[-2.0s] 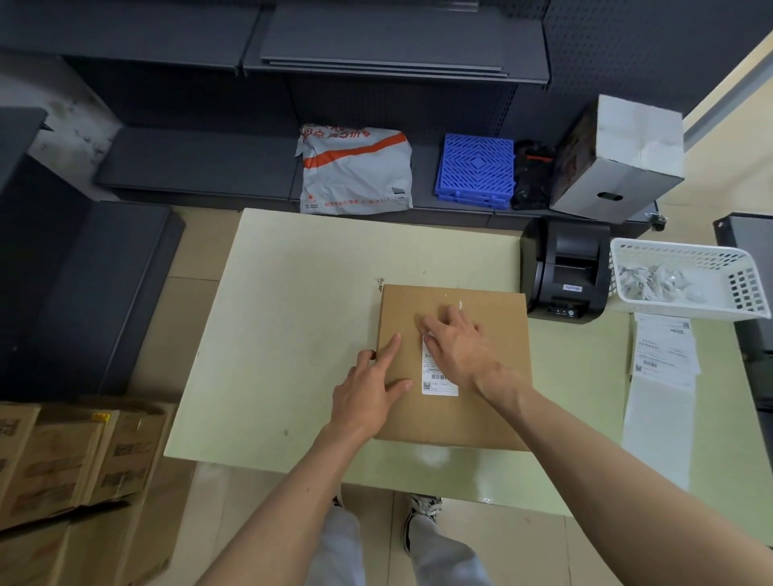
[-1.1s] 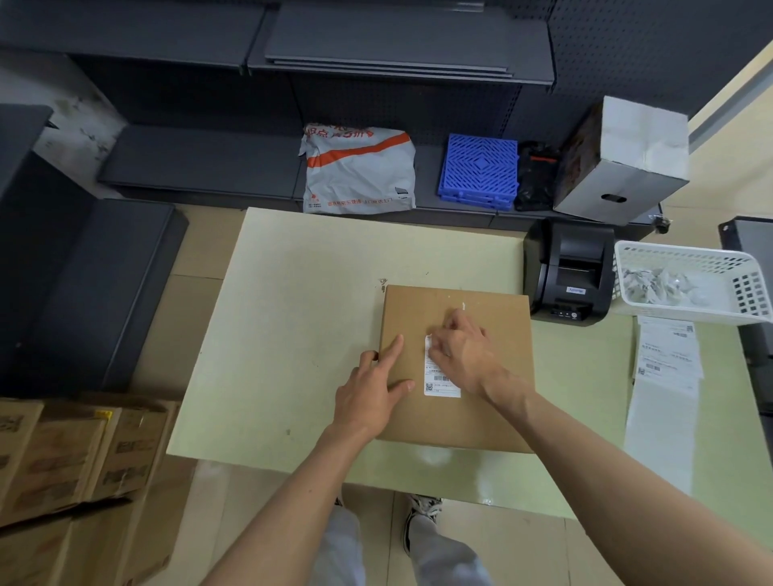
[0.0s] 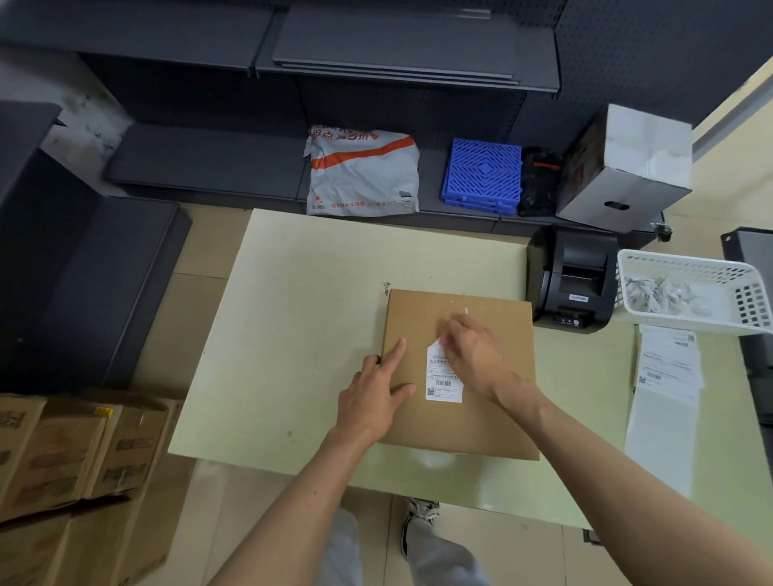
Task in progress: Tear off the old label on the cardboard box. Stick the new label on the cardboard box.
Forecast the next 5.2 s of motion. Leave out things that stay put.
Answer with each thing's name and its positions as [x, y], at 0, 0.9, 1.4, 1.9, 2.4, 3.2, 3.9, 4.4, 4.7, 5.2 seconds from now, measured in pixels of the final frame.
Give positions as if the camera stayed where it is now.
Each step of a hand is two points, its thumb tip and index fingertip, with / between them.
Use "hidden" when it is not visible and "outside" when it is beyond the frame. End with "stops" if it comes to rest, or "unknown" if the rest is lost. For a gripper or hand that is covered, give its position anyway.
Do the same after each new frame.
old white shipping label: [449, 372] [448, 374] [451, 370] [450, 371] [456, 370] [472, 383] [488, 407] [570, 369] [577, 323] [613, 277]
left hand: [412, 380]/[398, 335] [411, 381]/[398, 335] [411, 380]/[398, 335] [412, 380]/[397, 334] [412, 380]/[398, 334] [413, 381]/[400, 335] [414, 382]/[402, 336] [438, 366]/[428, 332] [563, 331]/[548, 301] [597, 281]/[593, 252]
right hand: [449, 342]/[446, 341] [446, 348]/[445, 359] [457, 356]/[458, 373] [454, 354]/[453, 370] [470, 369]/[471, 386] [492, 399]/[499, 414] [512, 426]/[519, 446] [555, 385]/[561, 407] [570, 340]/[573, 355] [616, 281]/[619, 257]

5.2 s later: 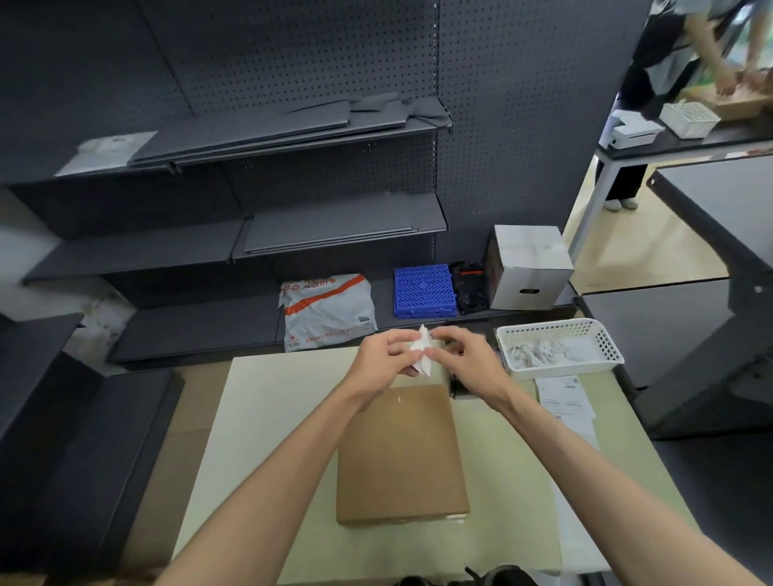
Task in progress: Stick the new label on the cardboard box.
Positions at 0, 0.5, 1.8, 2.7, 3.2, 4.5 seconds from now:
old white shipping label: [423, 349] [411, 355] [506, 349] [569, 336] [571, 344] [571, 347]
long label backing strip: [575, 437] [575, 437] [575, 437] [575, 437] [575, 437] [578, 467]
left hand: [420, 353]/[419, 337] [411, 345]/[416, 329] [513, 364]/[515, 346] [571, 338]/[570, 341] [536, 386]/[536, 382] [549, 432]/[545, 429]
right hand: [425, 351]/[429, 338] [413, 350]/[412, 347] [506, 352]/[511, 361] [571, 337]/[574, 339] [581, 343]/[577, 346] [559, 430]/[562, 428]

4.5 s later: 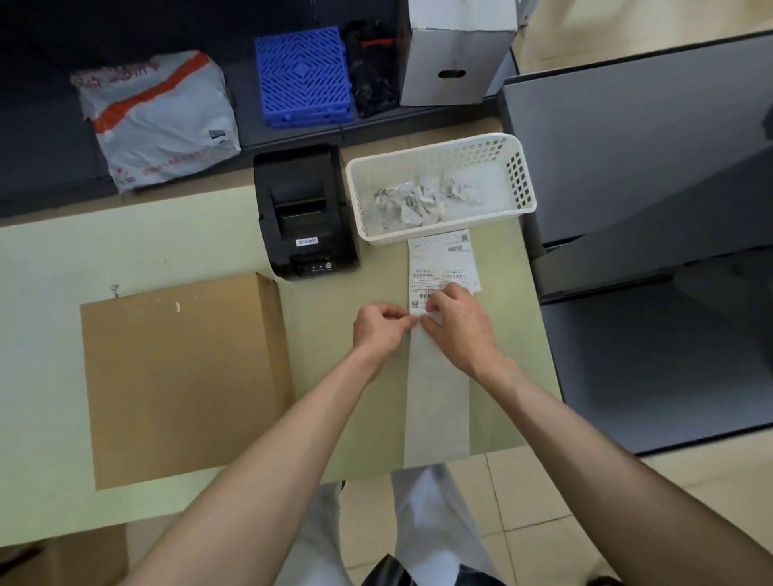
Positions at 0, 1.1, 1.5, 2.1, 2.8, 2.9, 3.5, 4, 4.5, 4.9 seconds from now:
new white shipping label: [437, 291] [439, 286] [439, 279] [468, 264] [490, 185] [428, 216] [228, 240] [131, 312] [65, 390] [96, 398]
long label backing strip: [438, 369] [439, 370] [436, 363] [432, 355] stops
left hand: [416, 317]/[410, 315] [410, 317]/[413, 313] [408, 310]/[408, 314] [401, 316]/[402, 320] [378, 283]/[382, 297] [382, 247]/[388, 274] [221, 280]/[229, 289] [68, 333]/[81, 340] [7, 403]/[14, 413] [57, 404]/[61, 410]
right hand: [427, 316]/[433, 311] [424, 309]/[428, 317] [441, 299]/[444, 306] [502, 234]/[507, 245] [487, 211]/[494, 221] [460, 231]/[467, 242] [260, 287]/[278, 302] [149, 294]/[171, 289] [107, 373]/[106, 372] [99, 420]/[109, 407]

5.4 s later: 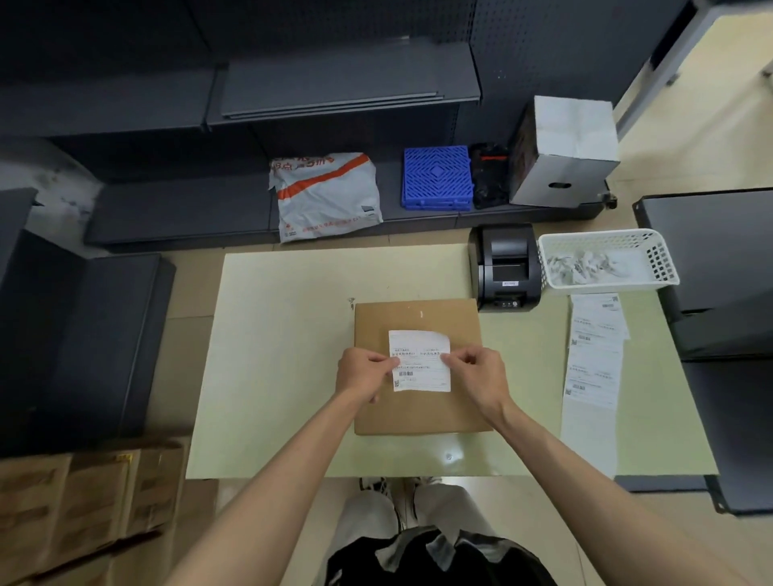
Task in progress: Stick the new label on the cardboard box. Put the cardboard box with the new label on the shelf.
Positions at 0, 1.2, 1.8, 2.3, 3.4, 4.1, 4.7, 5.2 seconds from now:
left hand: [397, 361]/[392, 367] [395, 364]/[388, 374] [386, 371]/[407, 336] [384, 369]/[398, 336] [389, 412]/[407, 377] [384, 372]/[393, 340] [387, 410]/[392, 378] [384, 371]/[354, 350]
right hand: [445, 357]/[447, 367] [442, 359]/[448, 363] [450, 375]/[442, 352] [448, 369]/[441, 334] [451, 419]/[443, 396] [444, 369]/[443, 342] [451, 414]/[452, 395] [467, 370]/[493, 360]

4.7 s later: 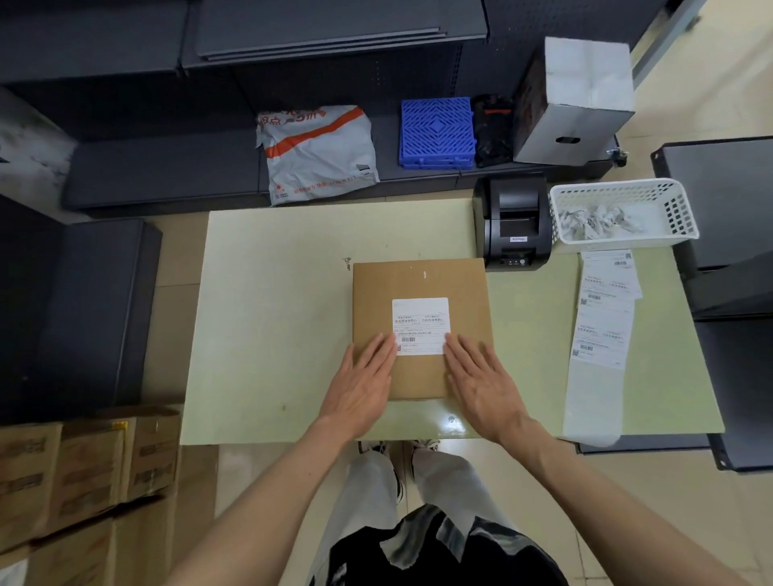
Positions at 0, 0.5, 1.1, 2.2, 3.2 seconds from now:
flat brown cardboard box: [423, 329] [425, 328] [406, 307] outside outside
new white shipping label: [422, 326] [422, 326] [402, 303] outside hidden
left hand: [388, 372]/[392, 340] [383, 332]/[351, 311] [356, 323]/[346, 303] outside unknown
right hand: [455, 376]/[456, 356] [473, 330]/[499, 320] [453, 310]/[460, 294] outside outside

